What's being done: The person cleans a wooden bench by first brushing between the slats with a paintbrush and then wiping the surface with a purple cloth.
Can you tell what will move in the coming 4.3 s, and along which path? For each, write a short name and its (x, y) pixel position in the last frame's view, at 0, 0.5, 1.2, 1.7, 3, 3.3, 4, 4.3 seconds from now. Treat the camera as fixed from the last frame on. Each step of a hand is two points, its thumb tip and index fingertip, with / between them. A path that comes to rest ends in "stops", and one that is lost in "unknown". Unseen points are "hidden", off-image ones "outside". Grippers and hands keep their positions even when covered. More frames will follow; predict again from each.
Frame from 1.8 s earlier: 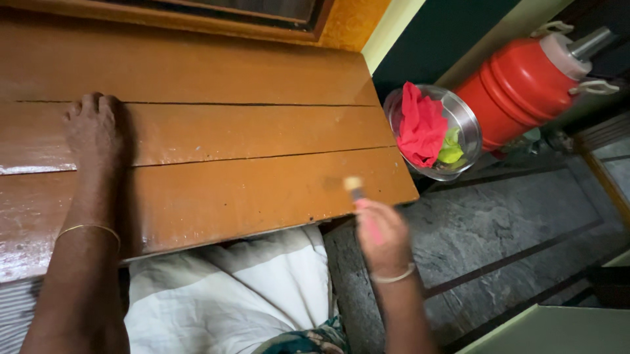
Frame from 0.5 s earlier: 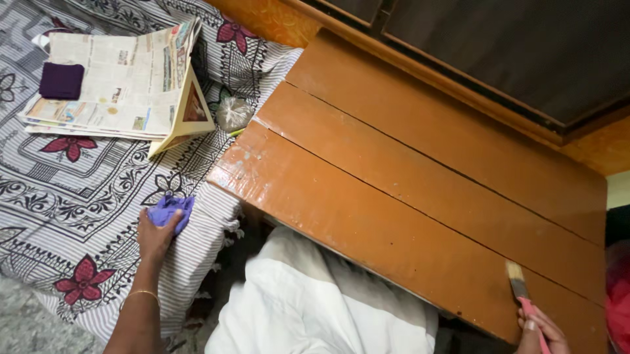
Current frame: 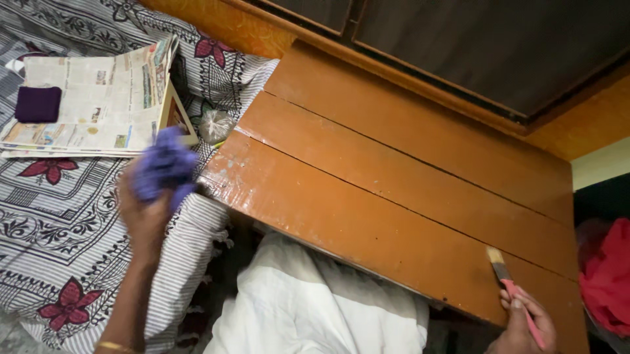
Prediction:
pink-handled paintbrush: (515, 295) (520, 301) (538, 295) (531, 292) stops
purple cloth: (164, 169) (349, 215) (343, 191) (332, 115) (315, 180) (289, 124) (354, 223) (292, 176)
left hand: (173, 189)/(145, 162) (340, 217)/(342, 188) (361, 217)/(363, 184) (345, 123)/(343, 101) (325, 198)/(328, 168) (309, 137)/(300, 110) (365, 244)/(371, 211) (306, 194)/(304, 165)
right hand: (518, 300)/(512, 295) (523, 305)/(520, 303) (569, 304)/(552, 293) (562, 299)/(541, 291) (547, 294)/(534, 286) (548, 295)/(535, 287) (542, 291)/(532, 285) (546, 293)/(536, 289)

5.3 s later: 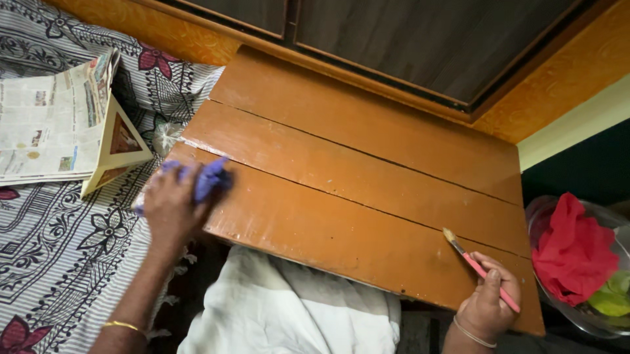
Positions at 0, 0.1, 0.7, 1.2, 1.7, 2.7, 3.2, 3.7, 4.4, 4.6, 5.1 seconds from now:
pink-handled paintbrush: (479, 269) (479, 268) (478, 269) (468, 278) (463, 276) (462, 273) (464, 266) (472, 241) (350, 117) (350, 115) (365, 122)
purple cloth: (197, 180) (182, 172) (282, 178) (264, 59) (293, 76) (336, 86) (388, 121) (412, 137) (391, 149) (395, 150) (414, 148)
left hand: (217, 191)/(198, 163) (205, 185)/(182, 156) (292, 193)/(294, 165) (277, 71)/(266, 44) (305, 92)/(295, 68) (348, 103)/(338, 76) (394, 140)/(385, 117) (413, 166)/(415, 153) (348, 107)/(361, 109) (356, 109)/(362, 110) (376, 122)/(381, 122)
right hand: (494, 270)/(487, 264) (494, 269)/(486, 265) (490, 271)/(482, 266) (485, 274)/(477, 272) (475, 283)/(466, 279) (474, 281)/(466, 276) (472, 273)/(463, 268) (472, 245)/(468, 239) (379, 136)/(380, 110) (385, 153)/(389, 134) (430, 134)/(430, 132)

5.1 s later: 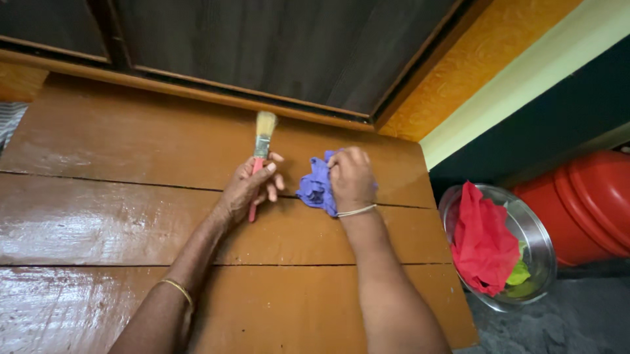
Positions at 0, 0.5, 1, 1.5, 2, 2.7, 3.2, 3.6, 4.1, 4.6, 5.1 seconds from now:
purple cloth: (323, 186) (316, 196) (344, 177) (313, 194) (349, 179) (289, 166) (290, 140) (357, 144) (404, 137) (377, 162) (242, 270)
right hand: (337, 164)/(336, 163) (315, 207)/(316, 161) (344, 171)/(344, 158) (310, 207)/(308, 175) (358, 177)/(362, 157) (281, 188)/(282, 163) (295, 150)/(295, 129) (360, 153)/(364, 137) (406, 141)/(411, 139) (373, 175)/(385, 163) (251, 293)/(250, 261)

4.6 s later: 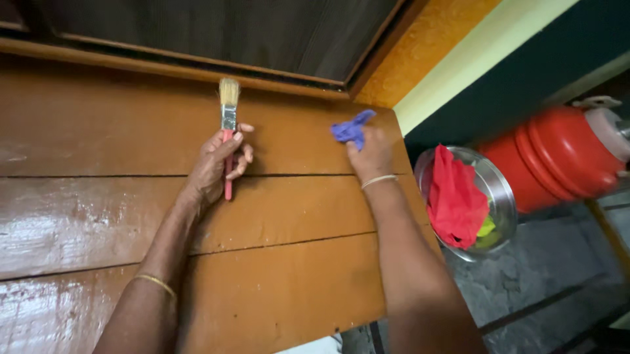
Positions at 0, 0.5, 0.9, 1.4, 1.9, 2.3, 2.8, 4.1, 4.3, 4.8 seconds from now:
pink-handled paintbrush: (228, 140) (227, 141) (225, 141) (226, 141) (224, 144) (223, 144) (225, 142) (216, 171) (215, 172) (206, 170)
purple cloth: (352, 130) (226, 244) (342, 215) (345, 151) (312, 257) (399, 180) (398, 175) (421, 258) (400, 253) (226, 298)
left hand: (238, 134)/(249, 130) (235, 137)/(246, 132) (234, 136)/(245, 132) (235, 136)/(245, 132) (234, 140)/(243, 135) (234, 140)/(243, 136) (236, 140)/(244, 135) (229, 175)/(236, 166) (232, 175)/(237, 167) (220, 170)/(227, 162)
right hand: (349, 143)/(360, 130) (237, 266)/(234, 236) (347, 201)/(335, 181) (346, 158)/(338, 146) (309, 289)/(300, 270) (388, 194)/(387, 179) (389, 189)/(393, 172) (411, 269)/(416, 249) (377, 266)/(391, 245) (220, 346)/(206, 322)

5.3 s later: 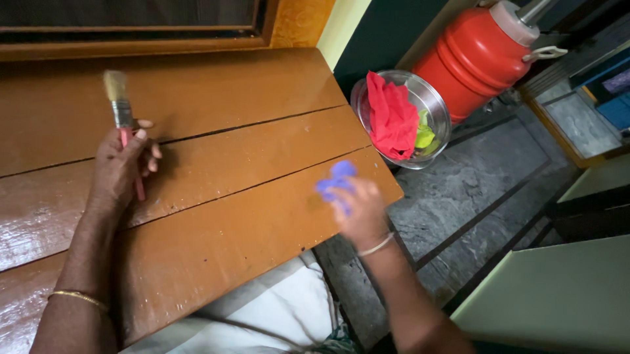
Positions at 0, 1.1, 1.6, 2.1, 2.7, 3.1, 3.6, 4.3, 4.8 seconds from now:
pink-handled paintbrush: (126, 136) (87, 131) (98, 130) (104, 128) (105, 133) (129, 133) (170, 156) (181, 172) (181, 172)
purple cloth: (338, 184) (141, 207) (311, 159) (290, 117) (176, 250) (302, 140) (293, 83) (143, 67) outside
left hand: (141, 133)/(148, 128) (105, 122)/(113, 118) (117, 123)/(123, 119) (126, 122)/(130, 119) (124, 125)/(129, 122) (149, 133)/(149, 127) (179, 152)/(181, 147) (191, 150)/(184, 161) (192, 145)/(188, 149)
right hand: (334, 205)/(331, 190) (157, 249)/(135, 231) (312, 184)/(304, 167) (281, 138)/(278, 116) (197, 290)/(169, 276) (298, 165)/(290, 141) (284, 99)/(284, 77) (137, 96)/(133, 59) (7, 129)/outside

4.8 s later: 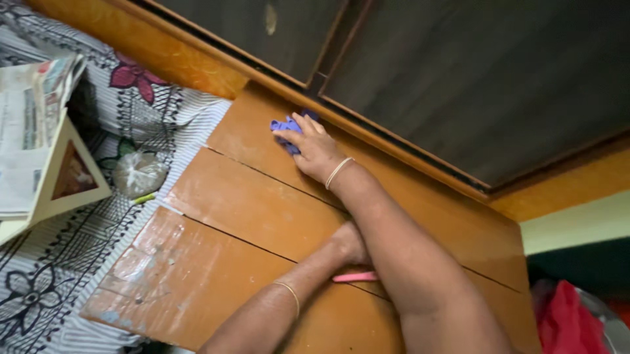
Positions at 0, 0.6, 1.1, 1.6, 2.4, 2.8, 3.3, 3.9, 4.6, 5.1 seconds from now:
purple cloth: (291, 133) (253, 101) (206, 207) (344, 177) (350, 181) (270, 219) (267, 169) (183, 246) (208, 252) (292, 298)
left hand: (387, 250)/(377, 247) (385, 246)/(374, 243) (387, 245)/(374, 243) (389, 247)/(374, 247) (358, 205)/(361, 175) (276, 251)/(270, 213) (279, 186)/(270, 155) (207, 260)/(180, 232) (220, 265)/(204, 224) (298, 320)/(300, 281)
right hand: (299, 155)/(280, 133) (252, 120)/(236, 93) (227, 246)/(191, 232) (345, 184)/(333, 165) (401, 154)/(390, 153) (398, 154)/(386, 152) (396, 154)/(385, 153) (391, 154)/(381, 152) stops

